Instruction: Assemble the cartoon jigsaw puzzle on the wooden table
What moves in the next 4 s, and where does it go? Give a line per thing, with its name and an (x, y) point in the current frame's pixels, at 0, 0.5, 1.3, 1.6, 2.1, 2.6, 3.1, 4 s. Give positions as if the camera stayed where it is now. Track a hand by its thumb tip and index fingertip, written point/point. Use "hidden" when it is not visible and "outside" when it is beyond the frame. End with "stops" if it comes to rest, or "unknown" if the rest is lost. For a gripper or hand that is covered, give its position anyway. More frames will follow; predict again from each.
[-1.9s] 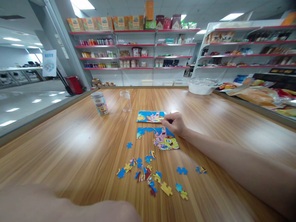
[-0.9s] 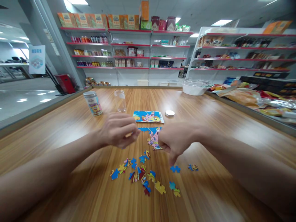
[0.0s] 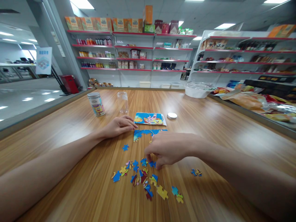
blue jigsaw piece: (153, 164) (153, 163) (138, 155) (138, 154) (136, 152) stops
left hand: (133, 129)/(137, 130) (135, 139)/(135, 138) (135, 141)/(138, 140) (135, 141)/(138, 139) (135, 141)/(137, 141) stops
right hand: (158, 171)/(152, 163) (155, 169)/(153, 161) (139, 152)/(143, 156) (138, 152)/(141, 153) (138, 154)/(136, 150) (141, 172)/(137, 168) (144, 180)/(142, 177) (146, 186)/(141, 184)

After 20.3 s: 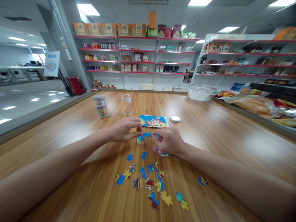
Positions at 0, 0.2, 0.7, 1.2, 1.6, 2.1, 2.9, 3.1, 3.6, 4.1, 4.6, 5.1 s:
blue jigsaw piece: (150, 168) (150, 168) (150, 168) (148, 168) (148, 167) (150, 164) (150, 162) (150, 162) (151, 165) (147, 145) stops
left hand: (143, 134)/(140, 135) (140, 136)/(144, 134) (141, 140)/(146, 138) (141, 140)/(146, 138) (140, 137)/(147, 136) (140, 139)/(146, 138) stops
right hand: (154, 135)/(152, 137) (155, 133)/(152, 133) (155, 159)/(150, 157) (151, 171)/(151, 167) (150, 169)/(146, 165) (155, 164)/(146, 156) (153, 166)/(153, 158) (155, 162)/(153, 160) (156, 170)/(153, 164) (149, 140)/(146, 140) (149, 146)/(145, 144) (149, 145)/(149, 144)

